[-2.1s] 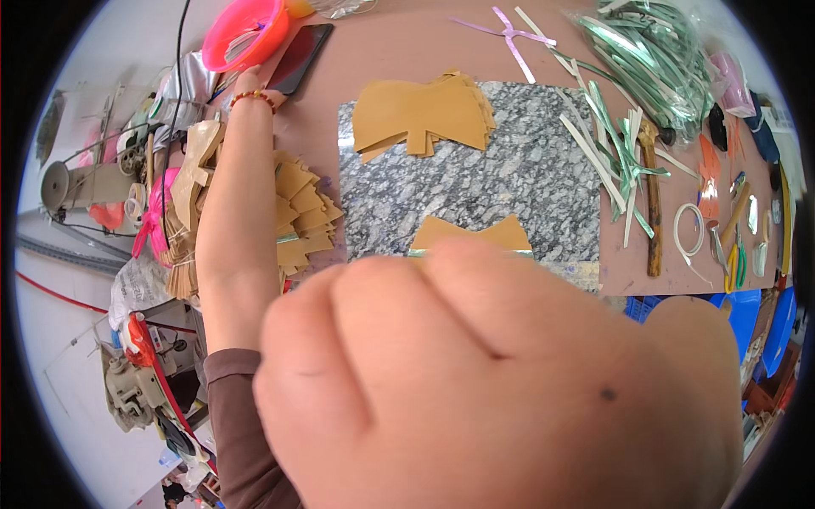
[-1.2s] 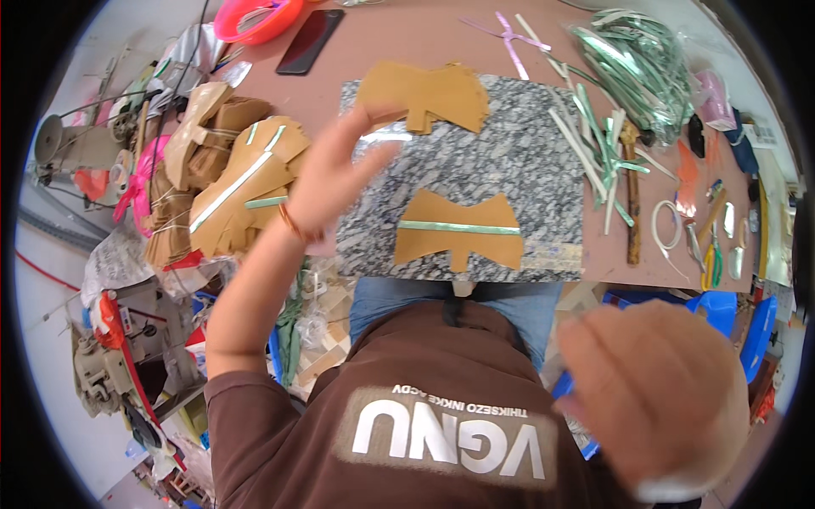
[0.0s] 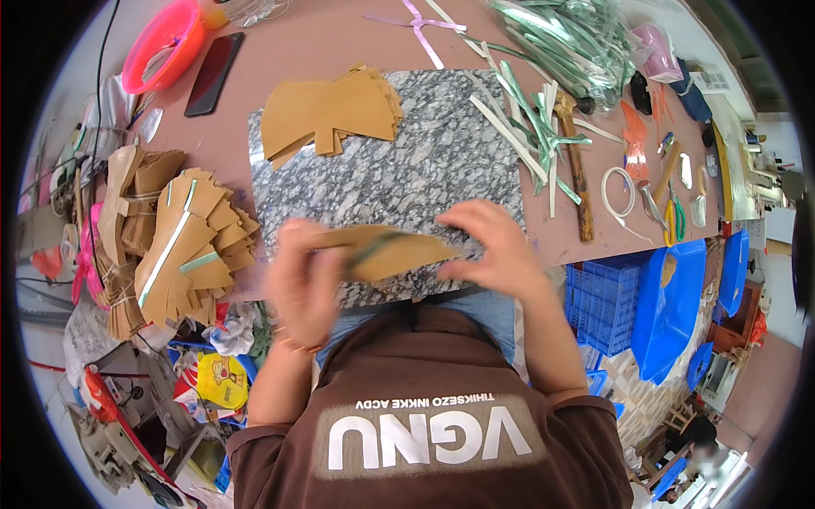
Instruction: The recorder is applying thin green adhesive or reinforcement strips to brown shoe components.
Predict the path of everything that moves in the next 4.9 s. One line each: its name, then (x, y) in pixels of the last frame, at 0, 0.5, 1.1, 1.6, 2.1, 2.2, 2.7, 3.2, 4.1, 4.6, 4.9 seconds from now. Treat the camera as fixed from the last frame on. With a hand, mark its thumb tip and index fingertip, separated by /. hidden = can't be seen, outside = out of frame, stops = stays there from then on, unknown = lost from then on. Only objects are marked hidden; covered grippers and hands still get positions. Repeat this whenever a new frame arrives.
brown bow-shaped shoe piece with green strip: (379, 251) (164, 247) stops
brown bow-shaped shoe piece: hidden hidden (343, 111) (342, 193) (408, 250) (405, 252) (410, 252) (410, 258) stops
thin shiny green strip: hidden hidden (456, 174) (512, 178) (475, 173) (472, 175) (476, 176) (470, 175) (497, 209) (379, 266) (373, 269)
left hand: (335, 251)/(332, 240) (298, 135)/(300, 105) (335, 119)/(330, 90) (321, 188)/(318, 178) (404, 258)/(407, 218) (392, 256)/(392, 219) (392, 232)/(395, 206) (445, 179)/(453, 172) (317, 220)/(313, 192) (334, 302)/(328, 299) (333, 301)/(326, 298)
right hand: (444, 253)/(444, 222) (492, 134)/(500, 132) (454, 172)/(459, 154) (407, 131)/(393, 115) (477, 181)/(482, 173) (479, 182)/(482, 174) (482, 180)/(488, 175) (480, 179)/(484, 171) (510, 210)/(507, 204) (382, 266)/(391, 263) (376, 268)/(387, 265)

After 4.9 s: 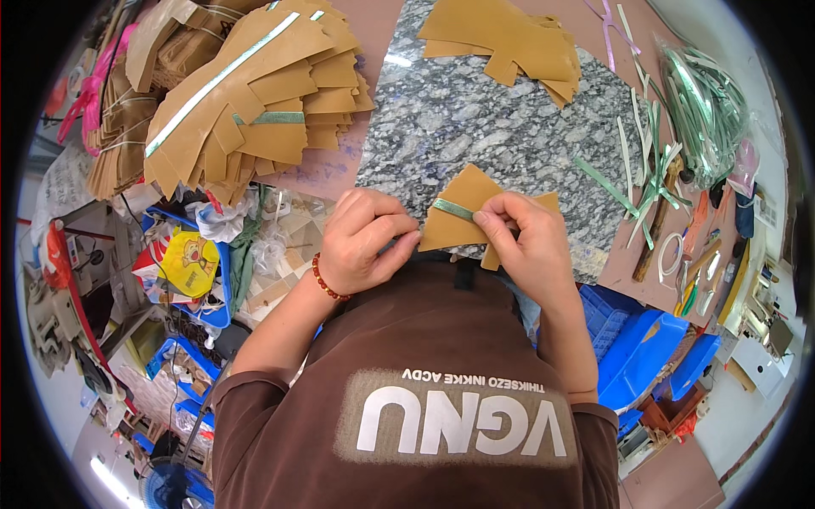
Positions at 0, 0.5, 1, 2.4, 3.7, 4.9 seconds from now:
brown bow-shaped shoe piece: (484, 219) (485, 222) (477, 208) (495, 216) (108, 223) (237, 93)
thin shiny green strip: (474, 216) (492, 223) (499, 215) (524, 226) hidden (236, 88)
thin shiny green strip: (607, 187) (607, 187) (607, 187) (607, 187) (607, 187) (639, 166)
left hand: (410, 231)/(410, 226) (421, 247)/(433, 222) (411, 233)/(422, 213) (505, 219)/(530, 197) (61, 172)/(60, 173) (580, 153)/(617, 136)
right hand: (480, 217)/(487, 219) (508, 228)/(513, 225) (556, 226)/(556, 225) (563, 233)/(569, 227) (560, 224)/(553, 201) (641, 176)/(640, 166)

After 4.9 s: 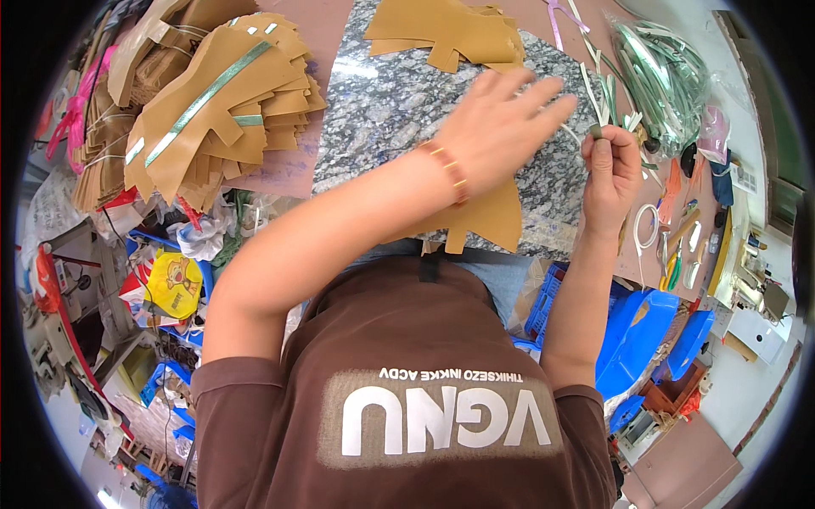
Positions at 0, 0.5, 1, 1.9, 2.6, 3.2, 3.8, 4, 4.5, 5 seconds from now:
brown bow-shaped shoe piece: (469, 216) (469, 216) (469, 216) (457, 202) (455, 204) (471, 205) (449, 202) (453, 205) (466, 204) (406, 212)
thin shiny green strip: (593, 132) (532, 179) (423, 204) (459, 200) (453, 202) (480, 206) (451, 202) (448, 202) (477, 203) (372, 153)
left hand: (530, 127)/(565, 105) (550, 84)/(568, 60) (354, 215)/(359, 203) (379, 229)/(392, 213) (379, 226)/(392, 209) (461, 203)/(476, 173) (413, 187)/(424, 139) (398, 193)/(412, 151) (460, 206)/(478, 178) (389, 194)/(397, 191)
right hand: (597, 142)/(595, 132) (545, 195)/(543, 184) (429, 202)/(436, 204) (521, 200)/(522, 200) (512, 207)/(522, 202) (537, 216)/(541, 210) (505, 203)/(519, 204) (521, 208)/(531, 196) (496, 195)/(495, 181) (487, 288)/(500, 211)

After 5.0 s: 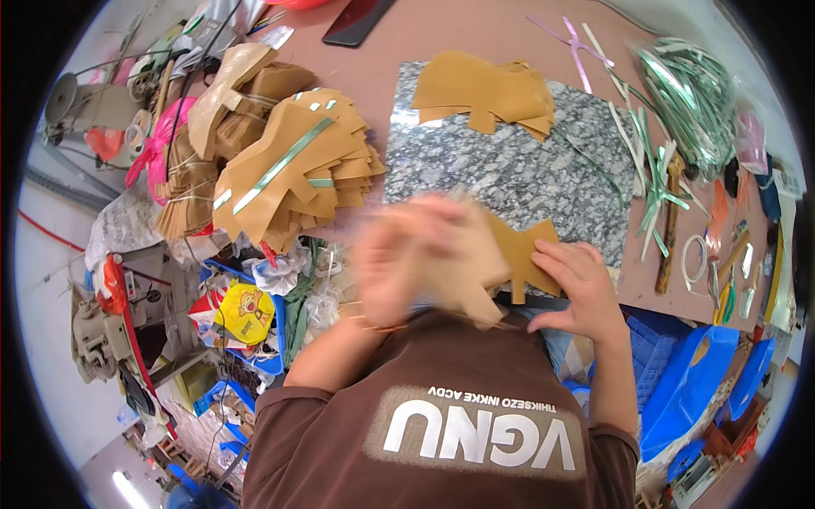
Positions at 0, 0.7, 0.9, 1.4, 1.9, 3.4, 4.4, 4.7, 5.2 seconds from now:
brown bow-shaped shoe piece: (448, 261) (267, 160) stops
brown bow-shaped shoe piece: (520, 252) (498, 257) (499, 254) (491, 258) (487, 257) (501, 252) (515, 250) stops
thin shiny green strip: (423, 210) (263, 158) stops
thin shiny green strip: (591, 162) (560, 165) (545, 199) (478, 254) (474, 257) (504, 253) (520, 252) stops
left hand: (432, 246)/(436, 244) (459, 238)/(469, 219) (436, 251)/(440, 242) (426, 280)/(423, 275) (429, 282)/(428, 276) (441, 265)/(455, 250) (511, 249)/(521, 213) (511, 257)/(525, 227) (506, 255)/(522, 234)
right hand: (530, 328)/(541, 256) (569, 172)/(569, 171) (559, 210)/(557, 206) (487, 254)/(492, 256) (483, 253)/(492, 257) (581, 249)/(593, 241) (579, 247)/(580, 238) (572, 254)/(572, 242) (553, 244)/(556, 227)

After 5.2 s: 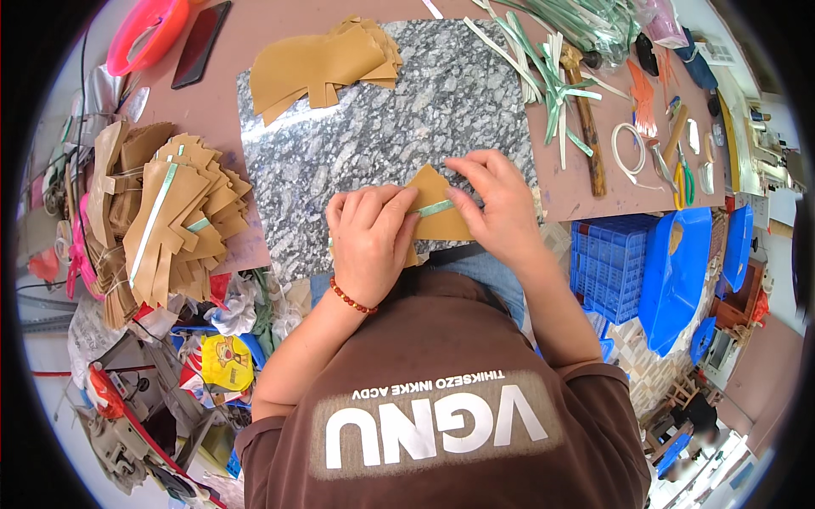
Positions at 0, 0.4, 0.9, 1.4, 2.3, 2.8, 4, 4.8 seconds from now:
brown bow-shaped shoe piece: (423, 211) (424, 208) (395, 212) (162, 192) (150, 205) stops
brown bow-shaped shoe piece: hidden hidden (425, 207) (404, 223) (399, 218) (397, 218) (384, 225) (396, 212)
thin shiny green strip: (427, 211) (427, 210) (285, 191) (160, 184) (148, 204) stops
thin shiny green strip: hidden hidden hidden hidden (442, 148) (381, 217) (344, 230) (388, 213)
left hand: (409, 218)/(413, 191) (412, 213)/(413, 178) (396, 220)/(394, 215) (133, 178)/(117, 160) (361, 263)/(354, 241) (354, 278)/(347, 269) (369, 276)/(349, 258) (356, 263)/(335, 250)
right hand: (455, 188)/(452, 169) (448, 202)/(449, 189) (441, 275)/(434, 200) (488, 64)/(502, 54) (471, 155)/(469, 144) (410, 219)/(402, 202) (363, 223)/(378, 222) (454, 192)/(456, 188)

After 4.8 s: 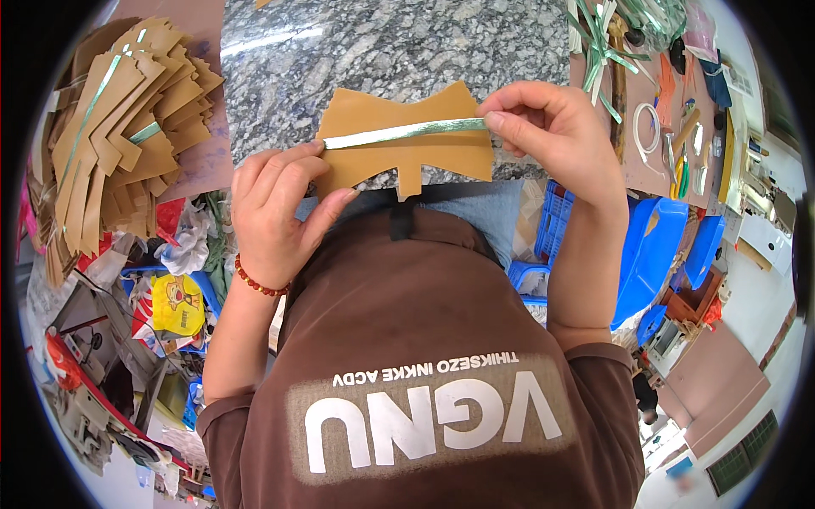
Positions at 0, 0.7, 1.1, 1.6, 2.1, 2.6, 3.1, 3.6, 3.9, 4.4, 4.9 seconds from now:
brown bow-shaped shoe piece: (405, 134) (408, 136) (436, 137) (435, 134) (61, 275) (88, 105) (102, 95) (100, 136) (97, 138) (60, 177) (230, 163)
thin shiny green strip: (405, 131) (410, 137) (442, 135) (440, 133) (263, 85) (94, 92) (109, 82) (104, 137) (98, 138) (61, 170) (227, 167)
left hand: (345, 191)/(321, 171) (356, 167)/(353, 140) (413, 133)/(426, 93) (420, 140)/(423, 108) (61, 239)/(51, 223) (226, 93)/(225, 53) (97, 118)/(79, 80) (106, 188)/(97, 182) (91, 210)/(85, 202) (66, 220)/(60, 203) (208, 164)/(218, 126)
right hand: (487, 122)/(485, 118) (524, 131)/(538, 127) (501, 134)/(507, 125) (456, 131)/(473, 102) (457, 197)/(452, 139) outside (213, 32)/(184, 20) (171, 78)/(131, 93) (170, 87)/(126, 95) unknown

